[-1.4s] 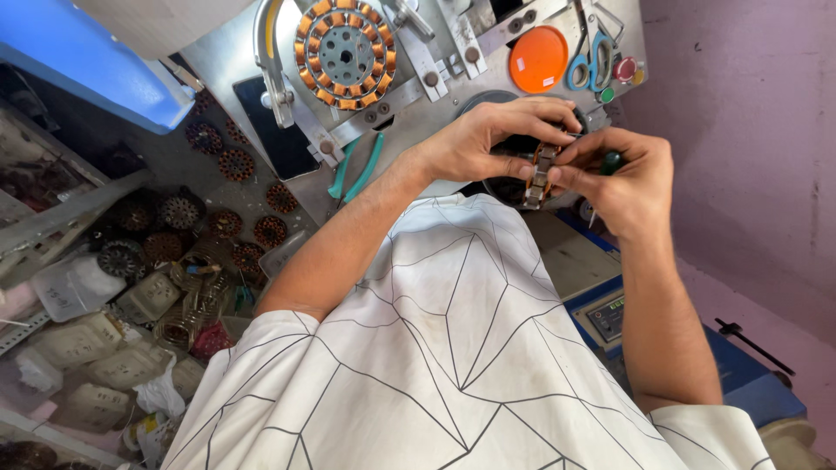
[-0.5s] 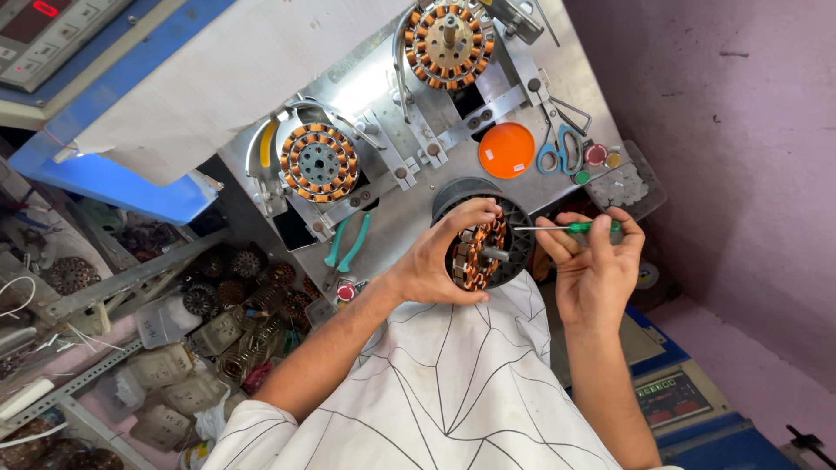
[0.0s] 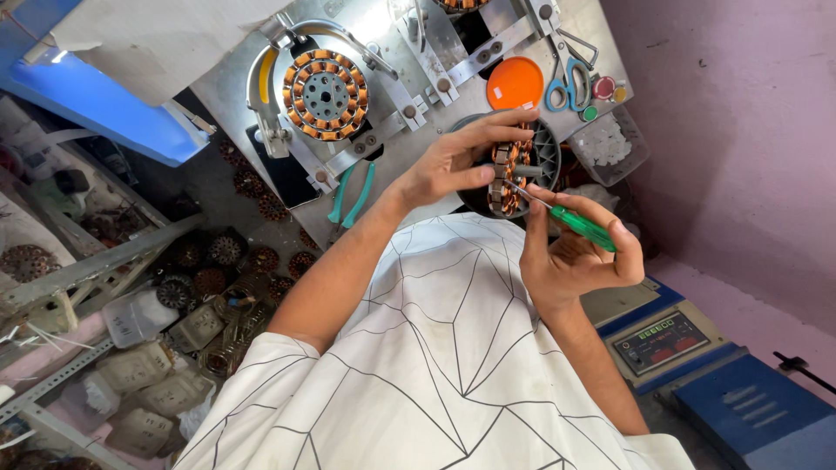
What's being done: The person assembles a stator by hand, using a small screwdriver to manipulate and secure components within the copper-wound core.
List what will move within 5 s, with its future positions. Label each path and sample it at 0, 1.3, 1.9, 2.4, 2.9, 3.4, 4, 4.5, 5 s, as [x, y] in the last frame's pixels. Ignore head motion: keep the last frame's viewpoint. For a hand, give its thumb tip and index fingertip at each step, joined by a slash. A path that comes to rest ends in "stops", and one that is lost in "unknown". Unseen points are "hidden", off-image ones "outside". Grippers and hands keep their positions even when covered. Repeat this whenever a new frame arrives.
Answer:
copper-wound stator with shaft: [509, 171] [508, 173] [511, 172] [516, 164] [527, 171] [517, 168] [517, 168] [517, 168] [517, 193]
green-handled screwdriver: [564, 217] [563, 167] [573, 170] [596, 137] [612, 115] [587, 266] [550, 278] [549, 284] [551, 245]
small white insulation piece: [498, 91] [498, 91] [498, 91] [530, 93] [578, 95] [537, 236] [512, 256] [510, 250] [526, 200]
left hand: [494, 178]/[529, 135] [495, 172]/[517, 146] [497, 167]/[520, 148] [481, 129]/[481, 87] [520, 139]/[522, 110] [527, 239]/[533, 226] [505, 260]/[511, 245] [506, 245]/[506, 236] [498, 200]/[535, 175]
right hand: [537, 199]/[603, 220] [538, 156]/[595, 158] [547, 165]/[594, 154] [504, 98]/[502, 90] [592, 97]/[591, 96] [544, 242]/[552, 235] [520, 260]/[528, 253] [516, 246]/[525, 242] [528, 205]/[536, 202]

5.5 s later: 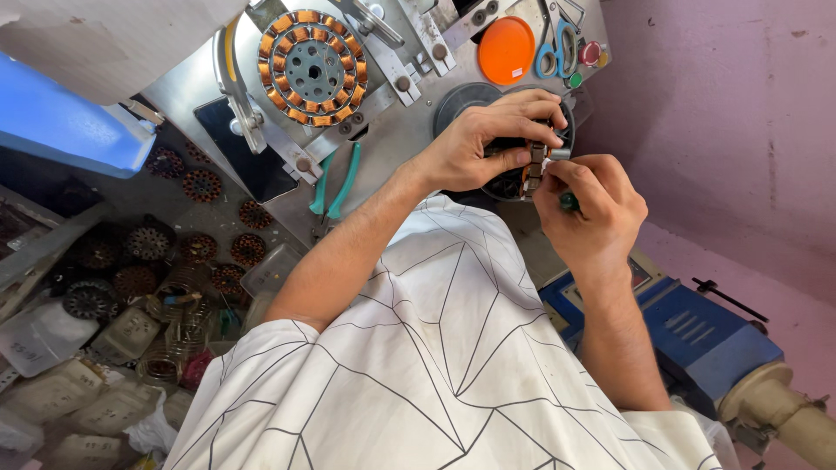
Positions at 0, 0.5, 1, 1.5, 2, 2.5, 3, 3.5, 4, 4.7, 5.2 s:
copper-wound stator with shaft: [536, 163] [532, 166] [534, 175] [542, 156] [541, 158] [539, 171] [536, 175] [544, 168] [560, 160] [566, 173] [566, 173]
green-handled screwdriver: [568, 202] [601, 165] [596, 163] [593, 182] [628, 185] [594, 229] [632, 179] [586, 193] hidden hidden [632, 267]
small white insulation piece: [517, 72] [517, 72] [517, 72] [517, 72] [517, 72] [517, 72] [517, 72] [517, 72] [530, 82] [616, 150] [581, 244]
left hand: [530, 163]/[555, 144] [526, 171]/[553, 139] [526, 192]/[558, 147] [531, 165]/[561, 108] [541, 209]/[573, 114] [531, 185]/[563, 144] [530, 174]/[557, 154] [539, 167]/[560, 148] [543, 138]/[532, 85] [629, 168]/[632, 141] [582, 254]/[591, 250]
right hand: [551, 173]/[554, 164] [551, 172]/[556, 159] [544, 172]/[553, 159] [594, 163]/[618, 125] [613, 176]/[678, 184] [564, 204]/[616, 247] [600, 164]/[669, 178] [575, 196]/[602, 213] [530, 82]/[540, 74] [635, 168]/[658, 158] [591, 250]/[604, 247]

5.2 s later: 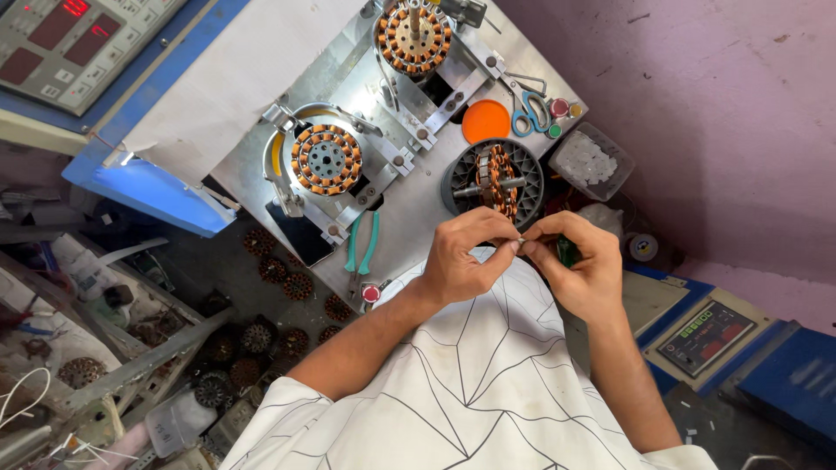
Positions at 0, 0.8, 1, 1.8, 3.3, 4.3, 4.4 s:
copper-wound stator with shaft: [496, 184] [496, 184] [488, 193] [496, 207] [504, 217] [496, 199] [502, 203]
green-handled screwdriver: [566, 251] [530, 251] [537, 229] [527, 226] [529, 196] [541, 219] [558, 202]
small white insulation piece: [520, 240] [489, 235] [493, 205] [480, 202] hidden hidden hidden
left hand: [513, 244]/[515, 237] [484, 236]/[485, 229] [478, 216]/[471, 181] [485, 215]/[492, 187] [484, 213]/[492, 191] [500, 247]/[484, 153] [511, 249]/[496, 150]
right hand: [529, 244]/[532, 236] [498, 237]/[503, 231] [504, 210]/[509, 201] [500, 207]/[505, 205] [510, 214]/[510, 204] [522, 201]/[532, 170] [559, 187]/[580, 156]

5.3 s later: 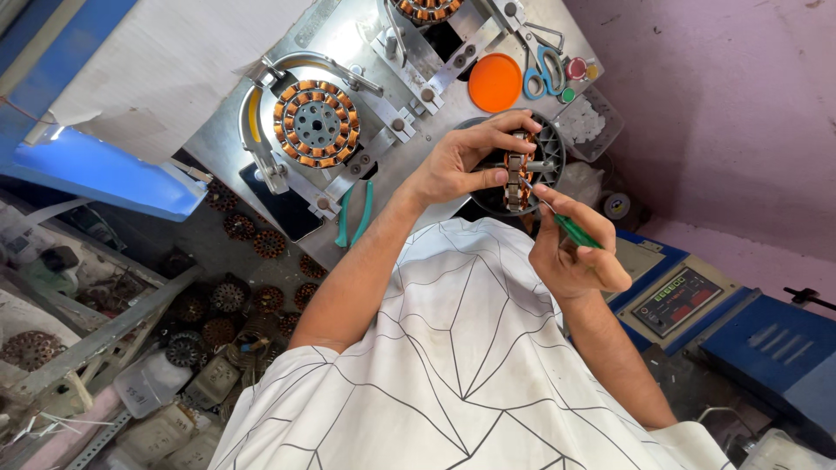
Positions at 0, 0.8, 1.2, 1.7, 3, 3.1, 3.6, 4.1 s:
copper-wound stator with shaft: [519, 172] [518, 171] [523, 167] [517, 158] [521, 148] [525, 149] [518, 145] [518, 151]
green-handled screwdriver: [564, 223] [586, 134] [561, 175] [592, 164] [558, 175] [563, 177] [567, 168] [580, 151]
left hand: [508, 182]/[528, 152] [506, 173]/[514, 102] [502, 170]/[515, 132] [468, 154]/[465, 156] [500, 154]/[495, 156] [497, 155]/[495, 157] [473, 151]/[471, 153] [493, 157]/[498, 120]
right hand: [543, 201]/[587, 240] [558, 143]/[607, 109] [546, 172]/[581, 158] [558, 152]/[564, 131] [510, 193]/[535, 147] [515, 192]/[535, 147] [518, 188]/[534, 142] [547, 168]/[554, 121]

